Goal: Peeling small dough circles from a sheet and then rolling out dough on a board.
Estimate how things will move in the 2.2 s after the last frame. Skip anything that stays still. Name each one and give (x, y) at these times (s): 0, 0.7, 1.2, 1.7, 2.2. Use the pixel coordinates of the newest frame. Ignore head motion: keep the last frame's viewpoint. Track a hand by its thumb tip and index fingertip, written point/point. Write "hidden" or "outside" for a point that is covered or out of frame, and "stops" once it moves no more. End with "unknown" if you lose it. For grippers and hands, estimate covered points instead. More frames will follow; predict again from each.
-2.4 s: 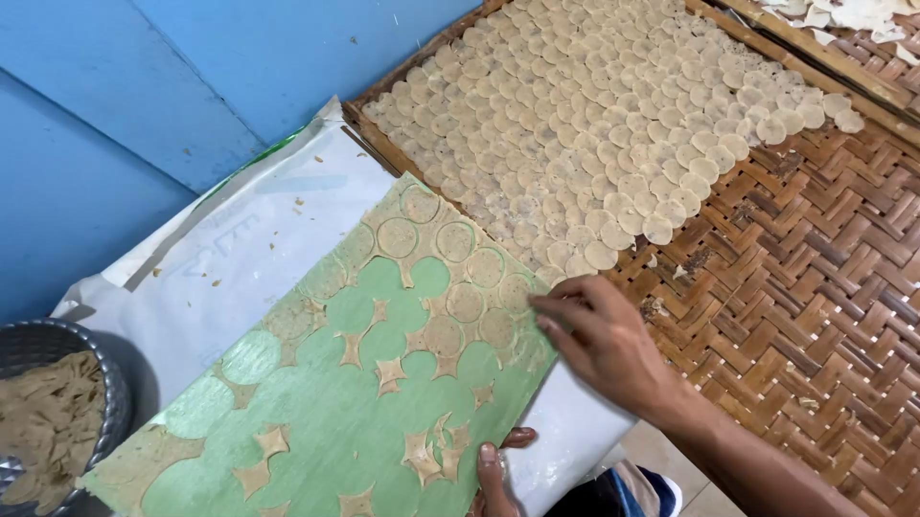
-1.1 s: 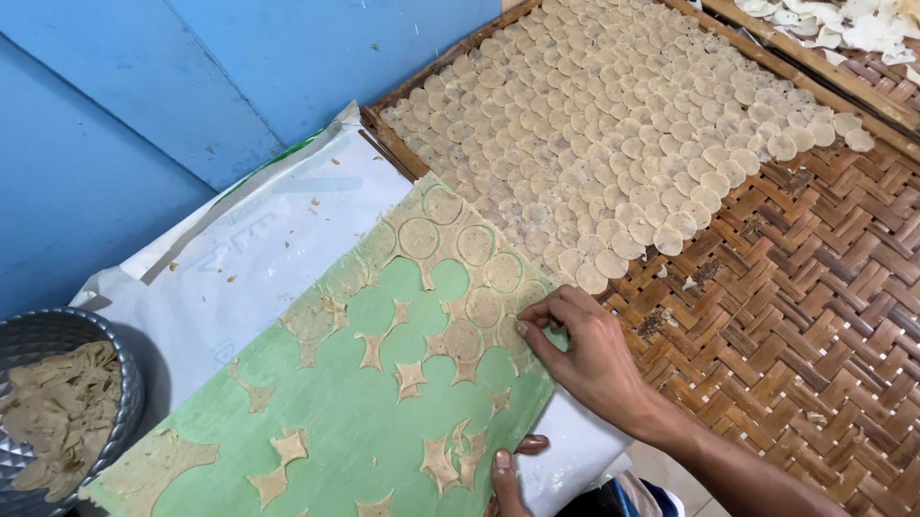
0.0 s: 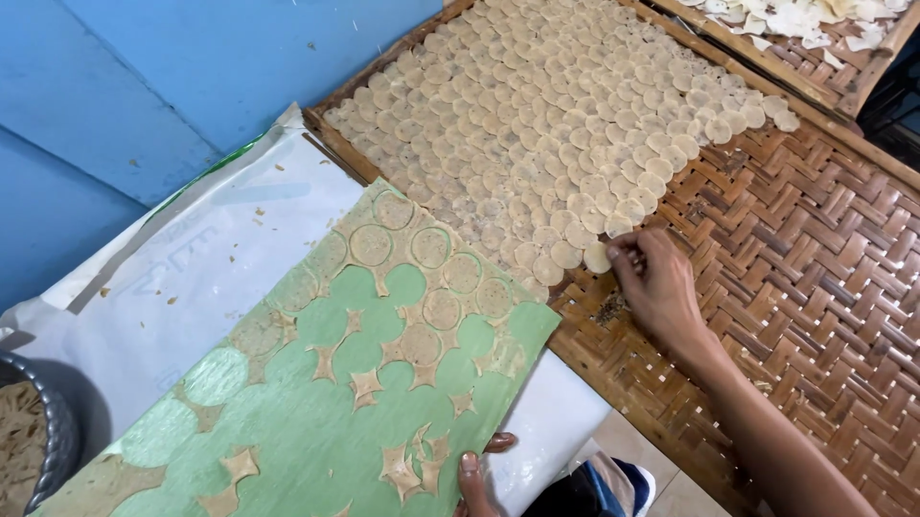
small dough circle: (493, 299) (493, 299) (500, 303) (507, 317) (590, 285)
right hand: (612, 255)/(615, 255) (526, 314)/(521, 288) (511, 302)/(514, 292) (520, 329)/(512, 307) (613, 269)/(605, 261)

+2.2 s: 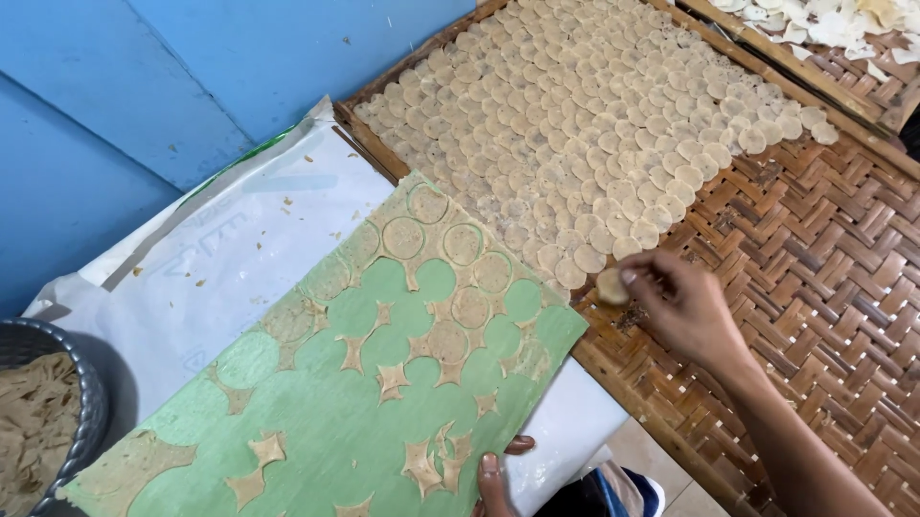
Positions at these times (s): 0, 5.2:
small dough circle: (612, 286) (607, 255)
small dough circle: (470, 306) (589, 305)
right hand: (636, 271)/(628, 262) (601, 295)/(601, 288)

